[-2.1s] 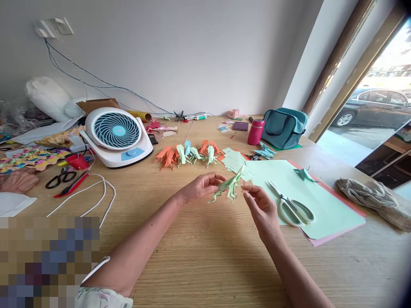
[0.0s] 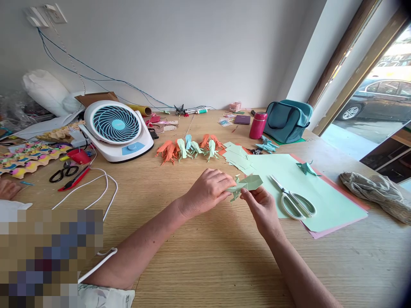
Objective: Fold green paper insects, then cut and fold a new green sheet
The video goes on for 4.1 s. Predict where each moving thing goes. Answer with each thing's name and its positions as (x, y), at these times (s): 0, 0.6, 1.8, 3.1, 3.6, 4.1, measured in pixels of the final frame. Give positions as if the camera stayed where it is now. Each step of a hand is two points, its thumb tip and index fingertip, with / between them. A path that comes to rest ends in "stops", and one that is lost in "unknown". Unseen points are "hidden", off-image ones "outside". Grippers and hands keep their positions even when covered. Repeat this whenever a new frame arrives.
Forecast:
light green paper insect: (241, 186) (243, 185) (233, 194) (218, 223) (216, 218) (212, 210)
left hand: (232, 191)/(236, 188) (233, 189)/(238, 187) (220, 202)/(228, 201) (208, 215)/(215, 208) (206, 213)/(214, 208) (208, 213)/(210, 208)
right hand: (241, 188)/(242, 192) (242, 188)/(242, 191) (238, 199)/(233, 194) (215, 215)/(209, 216) (215, 214)/(214, 212) (216, 212)/(215, 207)

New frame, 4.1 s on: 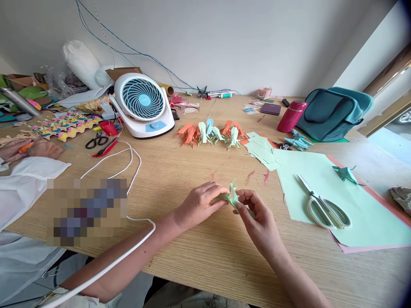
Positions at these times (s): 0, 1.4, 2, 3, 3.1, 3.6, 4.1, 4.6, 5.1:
left hand: (227, 201)/(230, 197) (219, 200)/(234, 193) (220, 201)/(233, 190) (217, 199)/(231, 185) (217, 198)/(232, 183) (214, 201)/(232, 183) (218, 199)/(224, 191) stops

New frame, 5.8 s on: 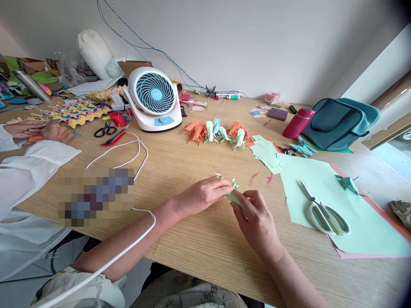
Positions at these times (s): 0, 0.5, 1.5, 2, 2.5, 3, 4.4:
left hand: (223, 193)/(235, 190) (224, 196)/(234, 193) (225, 201)/(233, 197) stops
right hand: (237, 203)/(232, 192) (236, 203)/(232, 193) (232, 205)/(231, 197) (231, 205)/(233, 196) (233, 204)/(237, 198) (235, 204)/(233, 198) (235, 204)/(232, 201)

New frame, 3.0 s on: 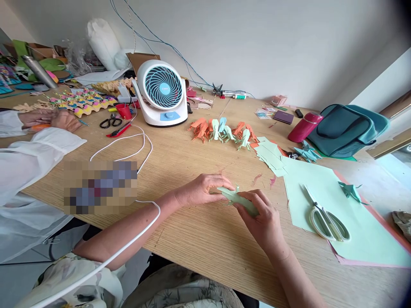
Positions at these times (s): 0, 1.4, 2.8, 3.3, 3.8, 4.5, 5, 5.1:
right hand: (238, 203)/(237, 197) (238, 204)/(236, 200) (240, 200)/(241, 196) (239, 202)/(238, 195) (238, 203)/(238, 196) (243, 201)/(241, 189) stops

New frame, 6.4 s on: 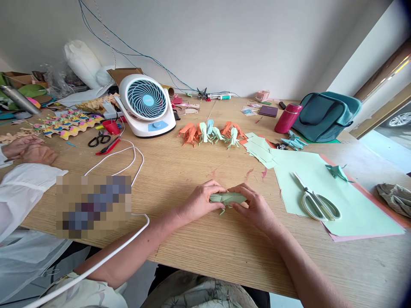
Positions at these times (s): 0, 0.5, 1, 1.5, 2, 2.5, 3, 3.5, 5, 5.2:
light green paper insect: (227, 198) (228, 198) (229, 197) (229, 199) (229, 199) (229, 198) (230, 197) (228, 184) (226, 189) (228, 185)
left hand: (225, 208)/(228, 195) (228, 204)/(230, 193) (228, 202)/(231, 196) (229, 206)/(232, 195) (229, 206)/(231, 200) (227, 205)/(230, 199) (229, 204)/(234, 191) (217, 192)/(226, 181) (225, 204)/(215, 201) (222, 197)/(216, 197)
right hand: (231, 203)/(228, 194) (232, 201)/(229, 194) (231, 203)/(229, 193) (232, 203)/(230, 198) (232, 203)/(230, 200) (233, 201)/(231, 200) (233, 200)/(231, 198) (238, 192)/(246, 171) (247, 191)/(244, 195) (251, 191)/(247, 194)

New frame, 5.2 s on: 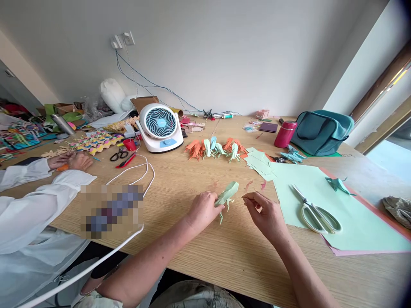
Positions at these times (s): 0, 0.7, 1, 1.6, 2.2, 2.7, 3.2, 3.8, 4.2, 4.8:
light green paper insect: (227, 194) (220, 152) (220, 153) (220, 153) (220, 153) (220, 153) (222, 154) (220, 156) (218, 157) (221, 158)
left hand: (222, 207)/(217, 206) (222, 157)/(217, 159) (215, 161)/(214, 165) (210, 168)/(211, 165) (213, 164)/(212, 166) (216, 164)/(216, 164) (214, 168)/(216, 168) (213, 169)/(215, 169) (210, 168)/(214, 167) (217, 168)/(215, 167)
right hand: (247, 200)/(244, 203) (246, 204)/(242, 209) (245, 204)/(240, 208) (237, 207)/(235, 213) (228, 190)/(226, 195) (226, 171)/(225, 164) (225, 168)/(224, 168) (224, 170)/(222, 169) (231, 161)/(229, 157) (230, 161)/(227, 157)

